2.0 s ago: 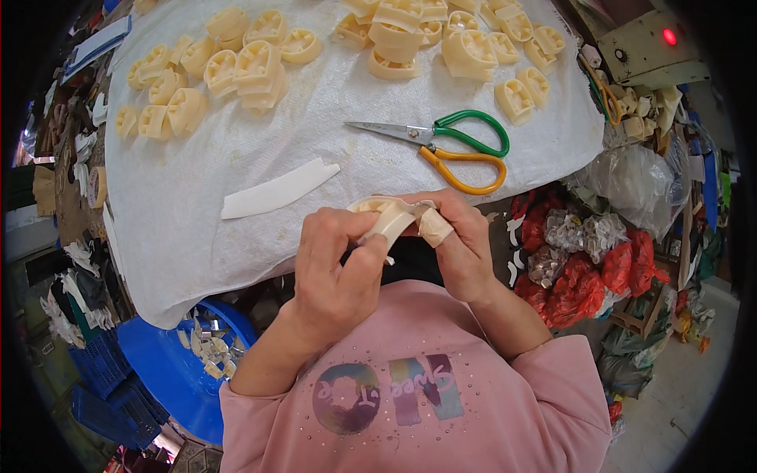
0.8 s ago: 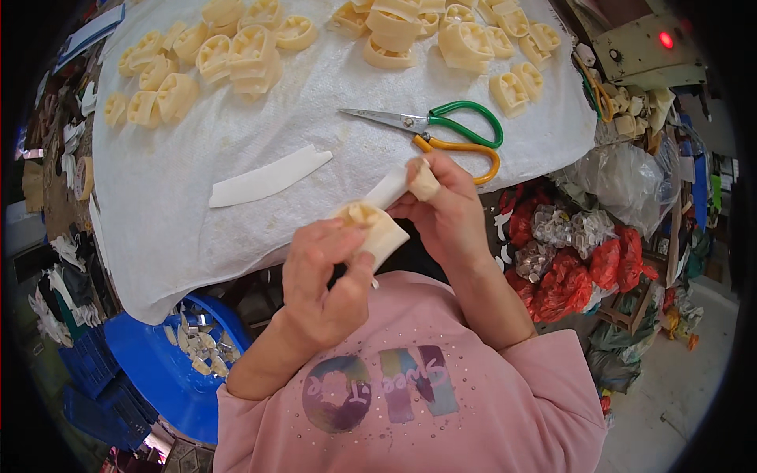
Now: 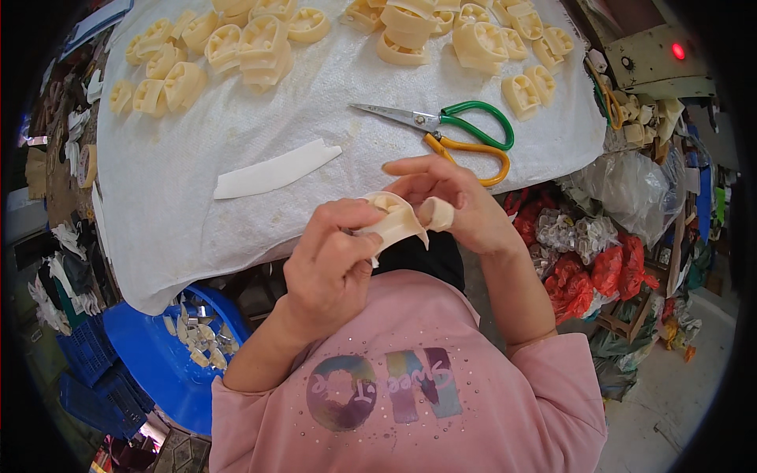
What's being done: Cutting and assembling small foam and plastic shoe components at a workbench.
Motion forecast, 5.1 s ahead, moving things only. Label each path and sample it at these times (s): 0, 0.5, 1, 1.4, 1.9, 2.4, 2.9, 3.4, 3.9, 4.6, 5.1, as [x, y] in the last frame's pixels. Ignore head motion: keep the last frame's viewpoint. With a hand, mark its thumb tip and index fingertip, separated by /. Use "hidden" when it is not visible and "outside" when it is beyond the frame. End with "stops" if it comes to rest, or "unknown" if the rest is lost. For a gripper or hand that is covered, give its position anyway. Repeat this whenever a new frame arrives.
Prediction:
cream plastic shoe heel: [392, 221] [400, 225] [379, 209] [389, 216] [390, 209] [393, 212] [404, 221] [400, 220] [402, 207] [390, 213] [391, 227]
silver foil strip with white backing: [390, 195] [419, 185] [378, 189] [374, 193] [368, 198] [363, 203] [379, 203] [379, 202] [402, 178] [392, 184] [387, 195]
left hand: [369, 240]/[373, 239] [387, 242]/[381, 246] [374, 236]/[372, 241] [362, 233]/[359, 229] [372, 227]/[370, 224] [379, 209]/[369, 199] [394, 215]/[383, 201] [393, 208]/[382, 195] [393, 237]/[390, 222] [376, 208]/[381, 160] [380, 196]/[377, 154]
right hand: [408, 213]/[384, 184] [447, 161]/[426, 167] [416, 205]/[396, 191] [407, 213]/[383, 178] [403, 187]/[374, 151] [405, 196]/[398, 179] [404, 189]/[416, 186] [410, 188]/[407, 186] [410, 228]/[395, 148] [384, 244]/[414, 146] [388, 250]/[383, 177]

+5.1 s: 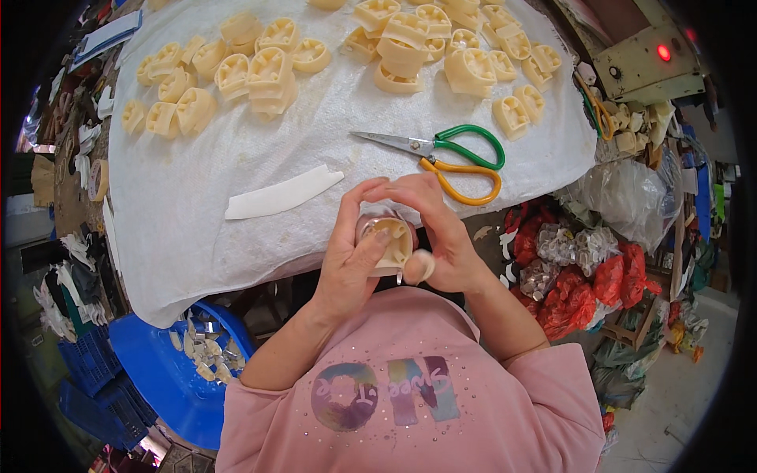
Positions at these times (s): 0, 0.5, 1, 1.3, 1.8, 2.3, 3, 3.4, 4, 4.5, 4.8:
cream plastic shoe heel: [389, 245] [395, 254] [371, 224] [372, 231] [387, 228] [371, 216] [385, 222] [391, 234] [395, 228] [379, 226] [361, 216]
silver foil strip with white backing: [384, 216] [375, 204] [365, 192] [372, 204] [362, 213] [364, 180] [390, 194] [385, 260] [391, 193] [392, 192] [371, 182]
left hand: [378, 217]/[375, 178] [369, 221]/[377, 167] [328, 199]/[355, 169] [340, 197]/[356, 188] [392, 244]/[365, 181] [303, 193]/[361, 159] [376, 247]/[364, 188] [392, 254]/[378, 206] [409, 245]/[370, 216] [394, 229]/[353, 198] [373, 236]/[347, 195]
right hand: [387, 266]/[381, 200] [383, 227]/[370, 228] [391, 228]/[369, 178] [391, 232]/[367, 189] [400, 196]/[375, 178] [426, 180]/[376, 174] [417, 191]/[399, 181] [403, 202]/[406, 207] [422, 192]/[391, 184] [380, 236]/[374, 178] [363, 225]/[365, 169]

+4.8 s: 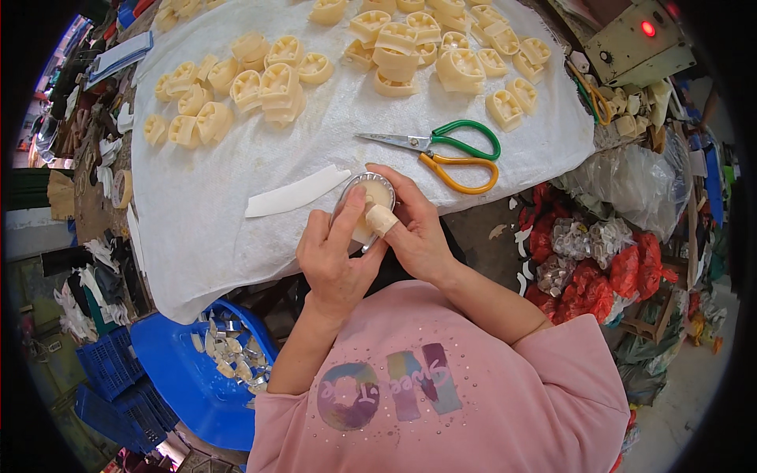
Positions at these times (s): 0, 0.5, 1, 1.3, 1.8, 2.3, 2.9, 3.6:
cream plastic shoe heel: [368, 207] [324, 231] [325, 239] [340, 235] [357, 223] [365, 222] [358, 215] [360, 216]
silver foil strip with white backing: [375, 176] [294, 231] [297, 241] [312, 239] [340, 241] [351, 241] [341, 233] [340, 231]
scissors with green and yellow handles: [426, 145] [426, 145] [429, 144] [450, 154] [434, 267] [426, 259] [431, 261] [468, 234]
left hand: [381, 227]/[354, 188] [346, 260]/[315, 196] [339, 271]/[320, 203] [360, 258]/[322, 207] [383, 242]/[348, 196] [391, 239]/[354, 199] [385, 231]/[344, 193] [378, 242]/[361, 191]
right hand: [369, 214]/[369, 165] [402, 202]/[403, 160] [472, 165]/[455, 132] [472, 177]/[467, 132] [438, 302]/[427, 258] [430, 292]/[418, 257] [433, 300]/[423, 264] [484, 248]/[476, 216]

